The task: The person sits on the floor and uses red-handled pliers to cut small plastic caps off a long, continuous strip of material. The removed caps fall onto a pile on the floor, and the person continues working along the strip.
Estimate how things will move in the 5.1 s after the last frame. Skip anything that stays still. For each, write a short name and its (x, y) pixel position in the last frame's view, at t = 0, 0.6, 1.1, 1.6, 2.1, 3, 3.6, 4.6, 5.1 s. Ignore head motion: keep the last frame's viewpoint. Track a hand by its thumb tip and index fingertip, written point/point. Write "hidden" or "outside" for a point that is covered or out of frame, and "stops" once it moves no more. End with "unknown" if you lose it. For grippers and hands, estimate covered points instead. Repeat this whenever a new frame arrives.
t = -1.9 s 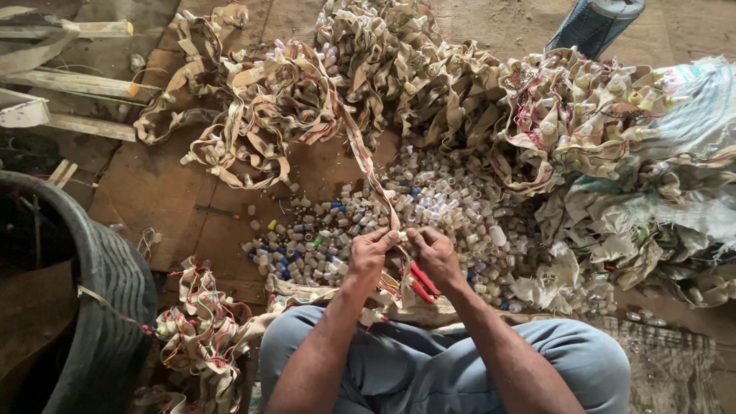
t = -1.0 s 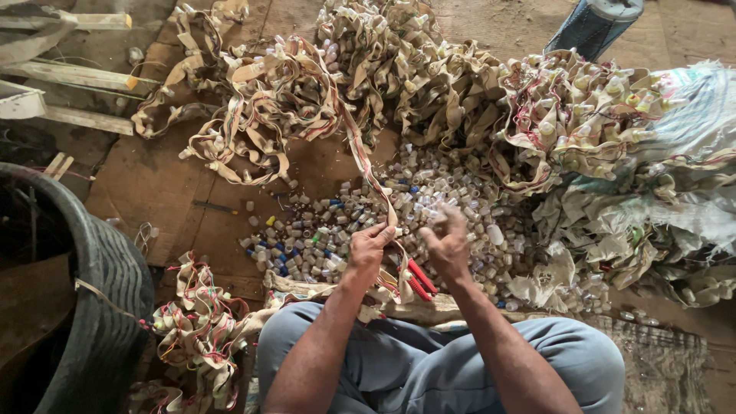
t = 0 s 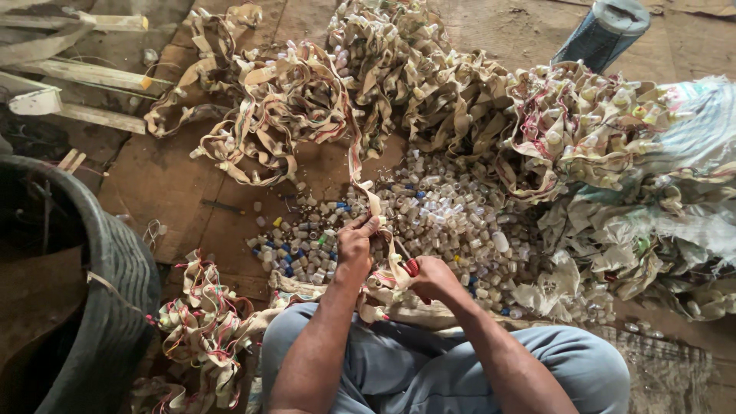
red-handled pliers: (411, 267) (401, 248) (401, 248) (405, 251) (407, 249) (415, 273) stops
long beige strip with caps and wires: (375, 216) (356, 205) (365, 206) (374, 209) (360, 207) (404, 238) (396, 229) (400, 224) (400, 224)
left hand: (375, 217)/(377, 214) (355, 206)/(356, 199) (365, 211)/(363, 206) (371, 220)/(370, 214) (358, 209)/(358, 200) (402, 277)/(411, 278) (406, 239)/(408, 243) (406, 234)/(412, 235) (406, 235)/(408, 237)
right hand: (410, 286)/(416, 287) (403, 275)/(407, 271) (407, 274)/(407, 269) (417, 275)/(422, 269) (398, 257)/(402, 273) (424, 232)/(407, 233) (416, 244)/(415, 233) (425, 238)/(422, 230) (430, 229)/(436, 211)

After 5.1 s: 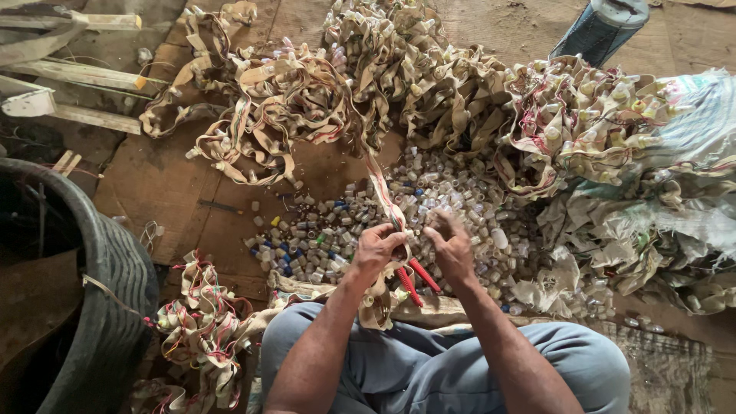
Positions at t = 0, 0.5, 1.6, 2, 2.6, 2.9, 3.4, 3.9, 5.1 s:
red-handled pliers: (412, 270) (412, 270) (425, 247) (409, 278) (401, 280) (404, 282) (404, 285) (427, 257) (439, 302)
long beige strip with caps and wires: (398, 223) (398, 223) (359, 216) (355, 221) (354, 218) (363, 219) (358, 213) (364, 219) (414, 244)
left hand: (403, 234)/(406, 236) (407, 236)/(403, 234) (370, 218)/(367, 215) (363, 224)/(365, 220) (366, 229)/(364, 221) (367, 238)/(367, 224) (368, 225)/(365, 219) (371, 233)/(369, 227) (409, 257)/(420, 268)
right hand: (428, 227)/(433, 209) (428, 225)/(420, 237) (416, 264)/(417, 256) (414, 295)/(415, 279) (410, 299)/(413, 284) (413, 300)/(414, 284) (398, 285)/(402, 290) (422, 255)/(422, 259) (430, 241)/(422, 225)

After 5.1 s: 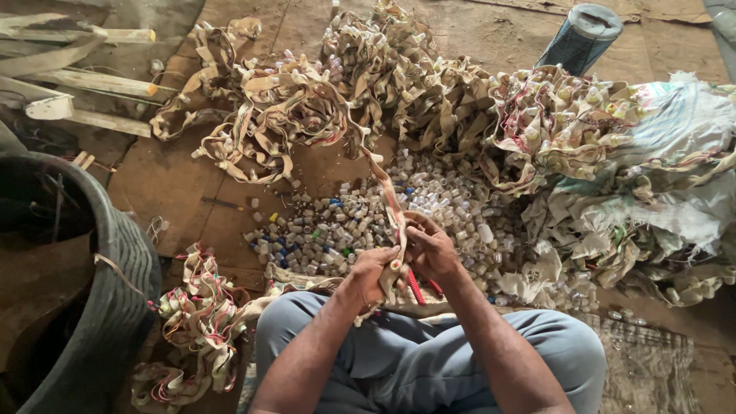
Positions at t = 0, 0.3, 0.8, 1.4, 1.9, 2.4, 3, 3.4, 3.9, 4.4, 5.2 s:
red-handled pliers: (419, 284) (419, 284) (419, 284) (419, 284) (408, 273) (415, 233) (398, 243) (396, 243) (396, 247) (400, 245) (432, 289)
long beige strip with caps and wires: (399, 232) (403, 231) (383, 222) (373, 219) (363, 213) (351, 207) (357, 206) (360, 209) (360, 210) (357, 212) (382, 236)
left hand: (396, 245)/(405, 256) (398, 244)/(410, 256) (388, 228)/(386, 220) (378, 222)/(372, 215) (369, 220)/(362, 215) (357, 214)/(351, 208) (358, 208)/(356, 208) (362, 212)/(361, 210) (361, 215)/(361, 214) (359, 217)/(359, 208) (375, 265)/(380, 248)
right hand: (413, 228)/(406, 215) (410, 227)/(406, 209) (400, 233)/(395, 221) (417, 235)/(416, 233) (403, 282)/(419, 274) (411, 253)/(412, 263) (405, 258)/(411, 255) (404, 258)/(411, 253) (406, 261)/(409, 266) (399, 258)/(404, 271) (392, 222)/(384, 228)

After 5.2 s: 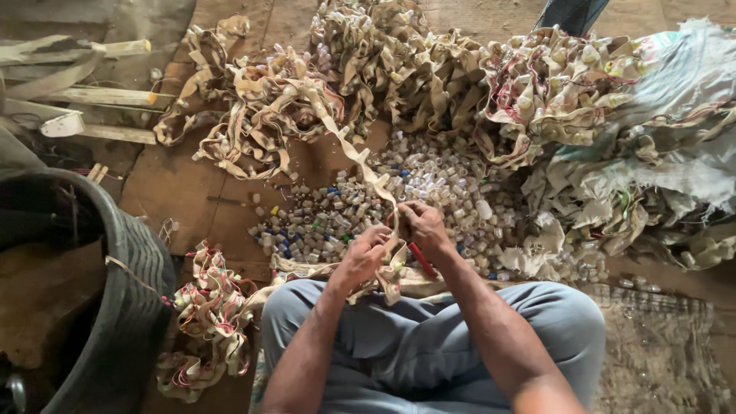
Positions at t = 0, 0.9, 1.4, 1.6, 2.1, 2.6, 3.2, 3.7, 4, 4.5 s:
long beige strip with caps and wires: (392, 219) (383, 211) (360, 243) (382, 226) (404, 194) (396, 194) (382, 208) (382, 205) stops
left hand: (384, 245)/(390, 230) (228, 209)/(223, 184) (262, 301)/(248, 262) (234, 281)/(227, 259) (405, 205)/(401, 202) (414, 198)/(387, 181) (393, 214)/(377, 200) (396, 214)/(373, 191) (398, 215)/(373, 191) (398, 213)/(379, 184)
right hand: (402, 205)/(395, 211) (450, 208)/(444, 201) (396, 235)/(397, 231) (396, 231)/(397, 227) (418, 211)/(415, 205) (422, 205)/(419, 203) (403, 205)/(415, 224) (408, 210)/(406, 209) (410, 212)/(409, 210) (422, 206)/(421, 199)

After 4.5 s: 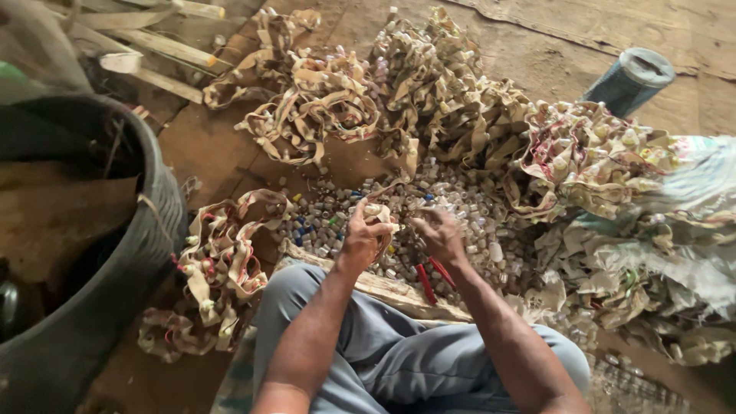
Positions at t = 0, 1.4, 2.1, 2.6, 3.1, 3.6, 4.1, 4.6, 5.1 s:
red-handled pliers: (429, 271) (407, 244) (395, 242) (396, 239) (411, 241) (414, 270) stops
long beige strip with caps and wires: (378, 214) (366, 200) (358, 197) (362, 200) (361, 199) (388, 216) (397, 217) stops
left hand: (389, 226)/(376, 196) (378, 210)/(364, 189) (372, 206)/(354, 188) (373, 210)/(357, 189) (368, 211)/(362, 193) (398, 241)/(397, 241) (403, 228)/(401, 236) stops
right hand: (413, 224)/(414, 218) (410, 264)/(414, 270) (389, 258)/(398, 273) (391, 258)/(404, 259) (403, 251)/(408, 267) (410, 242)/(411, 244) (414, 229)/(407, 228) (415, 231)/(413, 230) (420, 232)/(415, 225)

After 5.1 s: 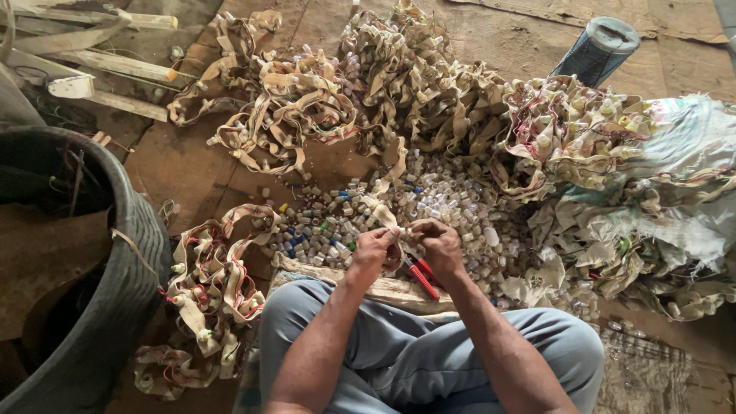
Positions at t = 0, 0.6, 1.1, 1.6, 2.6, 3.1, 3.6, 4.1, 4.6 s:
red-handled pliers: (420, 271) (420, 271) (420, 271) (408, 262) (398, 249) (391, 254) (388, 254) (392, 248) (412, 257)
long beige strip with caps and wires: (392, 227) (387, 225) (384, 225) (360, 220) (337, 217) (335, 215) (335, 215) (336, 212) (358, 207)
left hand: (396, 229)/(400, 240) (397, 230)/(399, 234) (393, 231)/(389, 237) (379, 227)/(379, 228) (355, 214)/(341, 204) (356, 216)/(346, 213) (360, 216)/(347, 213) (360, 215)/(347, 210) (372, 231)/(371, 217)
right hand: (418, 233)/(413, 228) (408, 232)/(404, 236) (420, 222)/(415, 233) (414, 269)/(421, 259) (397, 274)/(401, 268) (397, 281)/(400, 274) (393, 282)/(394, 274) (392, 266)/(396, 264) (400, 264)/(413, 269)

